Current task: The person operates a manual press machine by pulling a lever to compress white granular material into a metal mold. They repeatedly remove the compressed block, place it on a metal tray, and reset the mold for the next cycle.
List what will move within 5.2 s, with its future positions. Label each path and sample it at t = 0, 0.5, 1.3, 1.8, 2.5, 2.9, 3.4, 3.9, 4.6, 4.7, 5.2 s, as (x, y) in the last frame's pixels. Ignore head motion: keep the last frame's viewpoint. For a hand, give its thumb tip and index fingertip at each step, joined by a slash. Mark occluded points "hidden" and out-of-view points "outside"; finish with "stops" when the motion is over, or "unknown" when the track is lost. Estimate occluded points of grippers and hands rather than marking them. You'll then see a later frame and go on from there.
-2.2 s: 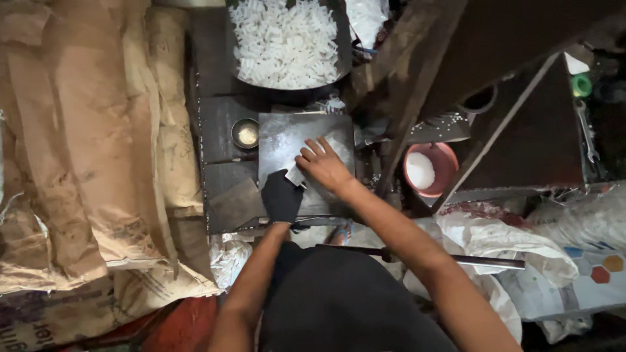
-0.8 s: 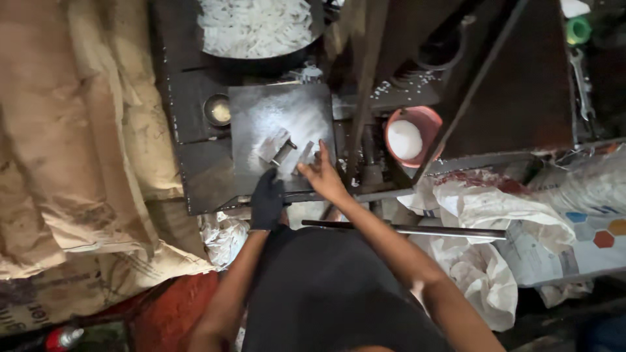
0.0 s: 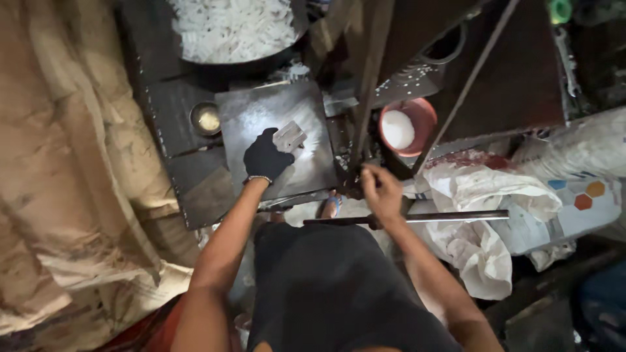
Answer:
metal mold block with guide pins: (287, 136) (327, 92) hidden hidden hidden hidden hidden hidden hidden hidden hidden
flat metal mold half: (294, 143) (331, 97) hidden hidden hidden hidden hidden hidden hidden hidden hidden
steel T-bar clamp handle: (375, 221) (375, 221) (375, 221) (369, 211) (367, 215) (366, 211) (377, 211) (386, 214) stops
left hand: (293, 155)/(277, 128) (332, 109)/(313, 84) (349, 99)/(341, 87) (286, 161)/(289, 162) (309, 233)/(307, 228) (308, 230)/(299, 228) (337, 177)/(329, 168) (355, 143)/(360, 150) (356, 142)/(358, 150) (358, 143)/(359, 151) (361, 145)/(364, 151)
right hand: (364, 170)/(364, 165) (380, 152)/(383, 148) (388, 147)/(390, 144) (411, 202)/(415, 197) (484, 195)/(465, 184) (477, 177)/(461, 179) (462, 161)/(450, 167) outside outside outside outside

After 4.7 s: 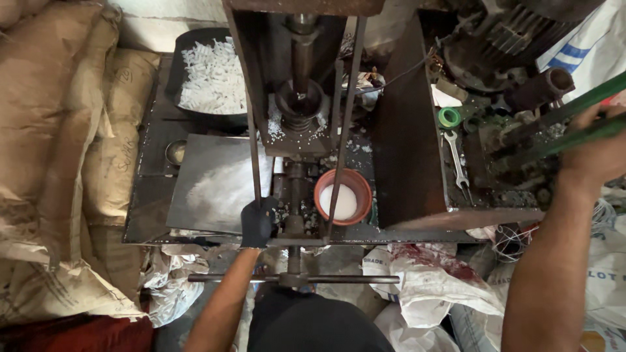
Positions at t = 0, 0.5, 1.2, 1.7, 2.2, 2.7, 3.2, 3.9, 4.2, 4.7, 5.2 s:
left hand: (272, 197)/(277, 207) (272, 199)/(278, 207) (273, 198)/(278, 205) (270, 199)/(275, 208) (265, 216)/(260, 211) (229, 282)/(223, 278) (232, 279)/(226, 276) (236, 226)/(241, 227) (215, 211)/(218, 215) (280, 177)/(272, 167) (273, 172)/(270, 159)
right hand: (596, 116)/(591, 122) (597, 118)/(591, 126) (601, 116)/(589, 123) (622, 188)/(609, 203) (591, 218)/(601, 208) (407, 263)/(400, 272) (417, 268)/(403, 281) (196, 267)/(202, 263) (205, 253)/(212, 250) (317, 170)/(314, 172) (311, 181)/(310, 182)

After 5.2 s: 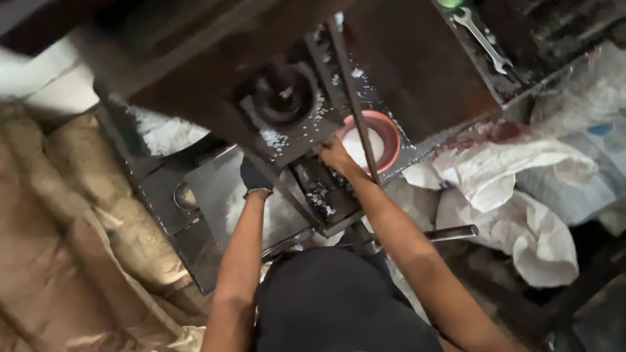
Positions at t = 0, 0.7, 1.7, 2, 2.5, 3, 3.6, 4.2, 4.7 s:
metal mold block with guide pins: hidden (232, 212) (232, 212) (232, 212) (232, 212) (233, 217) (246, 216) (265, 212) (270, 213)
flat metal mold half: hidden (232, 226) (248, 236) (267, 194) hidden hidden hidden hidden hidden
left hand: (277, 161)/(264, 150) (216, 239)/(219, 238) (258, 254)/(244, 239) (276, 204)/(264, 191) (278, 159)/(272, 155) (249, 235)/(219, 200) (233, 210)/(237, 193) (269, 222)/(252, 190) (272, 232)/(262, 197)
right hand: (318, 143)/(316, 144) (250, 240)/(238, 214) (250, 252)/(256, 211) (311, 214)/(311, 207) (323, 197)/(324, 189) (326, 193)/(333, 193) (324, 189)/(338, 200) (323, 193)/(334, 201) (326, 199)/(334, 200)

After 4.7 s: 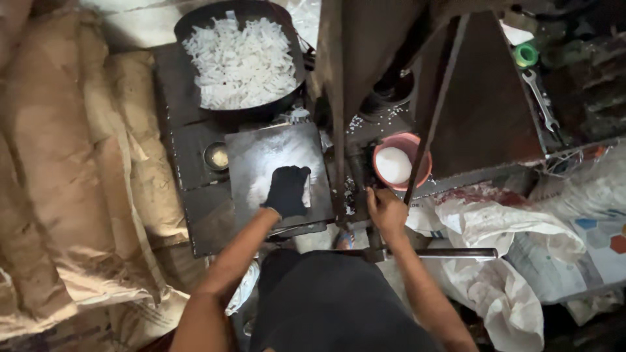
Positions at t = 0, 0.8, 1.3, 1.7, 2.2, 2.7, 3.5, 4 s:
metal mold block with guide pins: (306, 192) (270, 190) (271, 187) (267, 190) (263, 193) (268, 187) stops
pronged metal ejector tool: hidden (260, 179) (261, 175) (252, 184) (245, 188) hidden hidden hidden
left hand: (304, 209)/(306, 174) (250, 171)/(253, 173) (254, 173)/(254, 172) (238, 198)/(235, 187) (269, 205)/(236, 186) (275, 213)/(266, 212) (327, 157)/(319, 148) (265, 219)/(255, 208)
right hand: (369, 189)/(374, 194) (273, 195)/(274, 199) (289, 202)/(287, 204) (302, 199)/(300, 200) (265, 181)/(243, 166) (278, 204)/(275, 194) (369, 186)/(372, 187) (285, 200)/(300, 172)

